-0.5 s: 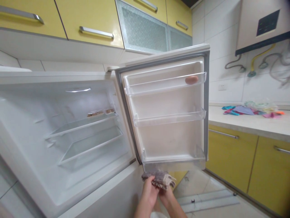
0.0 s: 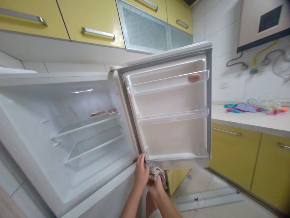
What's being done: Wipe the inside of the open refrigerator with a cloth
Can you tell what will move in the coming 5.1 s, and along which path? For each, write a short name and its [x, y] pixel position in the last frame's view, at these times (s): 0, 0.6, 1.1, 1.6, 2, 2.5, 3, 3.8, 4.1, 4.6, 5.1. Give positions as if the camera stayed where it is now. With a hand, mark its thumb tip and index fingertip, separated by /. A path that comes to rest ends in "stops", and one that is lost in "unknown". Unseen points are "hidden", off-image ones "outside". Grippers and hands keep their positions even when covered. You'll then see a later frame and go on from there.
brown patterned cloth: [156, 173] [179, 170] [205, 165] [223, 151] [209, 147] [209, 147] [209, 149] [217, 157] [219, 159] [219, 160] [212, 154]
left hand: [146, 167]/[146, 155] [147, 172]/[152, 159] [149, 164]/[152, 160] [149, 161]/[152, 161] [151, 160]/[153, 163] [151, 161]/[153, 163] [153, 161]/[153, 163] [196, 160]/[193, 157] [201, 159]/[198, 158] [201, 159]/[198, 158] [196, 162]/[194, 161]
right hand: [152, 169]/[147, 166] [180, 172]/[179, 172] [205, 164]/[206, 164] [216, 150]/[217, 149] [206, 145]/[207, 148] [204, 145]/[208, 149] [203, 146]/[208, 149] [215, 148]/[211, 152] [219, 149]/[212, 155] [217, 150]/[212, 155] [208, 153]/[208, 150]

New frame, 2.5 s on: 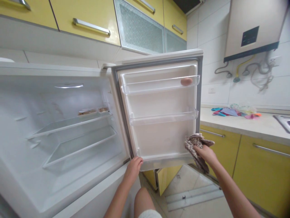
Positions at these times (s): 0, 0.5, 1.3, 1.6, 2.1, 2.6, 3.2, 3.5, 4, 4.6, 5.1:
brown patterned cloth: [198, 148] [197, 150] [205, 157] [206, 159] [206, 160] [200, 155] [160, 152] [152, 155] [186, 163] [156, 168] [150, 166]
white refrigerator door with clear shelves: [160, 113] [160, 113] [159, 114] [157, 114] [157, 113] [157, 113] [159, 113] [160, 113] [164, 115] stops
left hand: [142, 162]/[144, 165] [144, 162]/[144, 165] [186, 160]/[183, 158] [190, 159]/[188, 159] [190, 159]/[187, 158] [185, 163]/[184, 162] [146, 163]/[146, 164] [143, 165]/[144, 166] [141, 168]/[142, 168] [138, 170]/[139, 160] [140, 168]/[142, 163]
right hand: [193, 146]/[197, 150] [192, 147]/[196, 149] [203, 149]/[199, 153] [207, 150]/[200, 155] [204, 151]/[200, 155] [197, 154]/[197, 151] [163, 155]/[165, 155] [153, 158]/[155, 157] [185, 159]/[185, 159] [157, 168]/[154, 169] [155, 167]/[150, 167]

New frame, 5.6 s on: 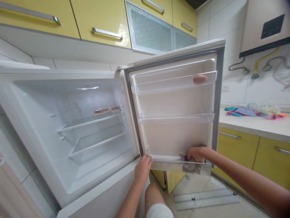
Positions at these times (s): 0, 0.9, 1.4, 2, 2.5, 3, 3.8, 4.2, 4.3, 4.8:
brown patterned cloth: [191, 163] [157, 155] [173, 161] [183, 133] [187, 146] [183, 131] [190, 149] [184, 154] [177, 155] [164, 145]
left hand: [151, 162]/[152, 159] [149, 162]/[149, 151] [151, 162]/[150, 155] [152, 161]/[155, 161] [152, 160]/[154, 162] [152, 160]/[155, 162] stops
right hand: [198, 160]/[191, 160] [153, 150]/[153, 153] [169, 158]/[170, 159] [188, 137]/[187, 133] [190, 151]/[185, 152] [193, 131]/[185, 125] [195, 150]/[190, 152] [184, 152]/[182, 154] [180, 154]/[178, 154] [171, 145]/[166, 143]

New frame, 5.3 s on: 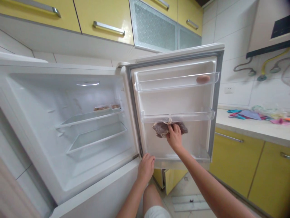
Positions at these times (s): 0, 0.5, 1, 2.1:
brown patterned cloth: [169, 129] [154, 133] [162, 148] [171, 132]
right hand: [169, 133]/[167, 124] [152, 140]/[147, 137] [165, 156]/[166, 158] [173, 136]/[167, 128]

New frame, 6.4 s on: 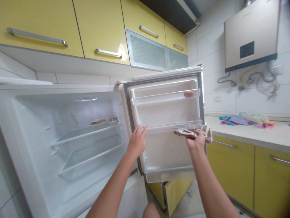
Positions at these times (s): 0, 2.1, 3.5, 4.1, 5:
brown patterned cloth: [194, 133] [196, 127] [184, 121] [159, 122] [165, 125]
left hand: [140, 139]/[147, 127] [143, 140]/[148, 127] [143, 140]/[148, 127] [144, 141]/[149, 127] [146, 137]/[149, 128]
right hand: [192, 130]/[196, 130] [183, 138]/[187, 125] [193, 126]/[184, 120] [159, 123]/[159, 124] [175, 128]/[171, 125]

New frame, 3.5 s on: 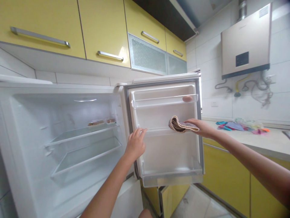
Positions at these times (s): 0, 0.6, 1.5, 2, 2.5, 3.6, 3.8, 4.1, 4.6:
brown patterned cloth: [182, 125] [158, 125] [164, 129] [180, 135] [184, 129] [162, 126] [182, 123] [204, 122] [165, 119]
white refrigerator door with clear shelves: [164, 129] [165, 128] [168, 132] [172, 136] [169, 136] [170, 133] stops
left hand: [141, 142]/[147, 130] [142, 143]/[147, 130] [144, 140]/[148, 131] [173, 122]/[172, 124] [189, 131]/[183, 135] [161, 132]/[163, 129] [181, 128]/[183, 121] [200, 124]/[209, 124] [160, 123]/[169, 122]
right hand: [191, 130]/[183, 124] [158, 126]/[158, 127] [174, 131]/[170, 129] [203, 127]/[196, 122] [208, 137]/[209, 127] [200, 139]/[200, 134] [201, 138]/[200, 132] [201, 139]/[201, 133] [201, 135]/[199, 130]

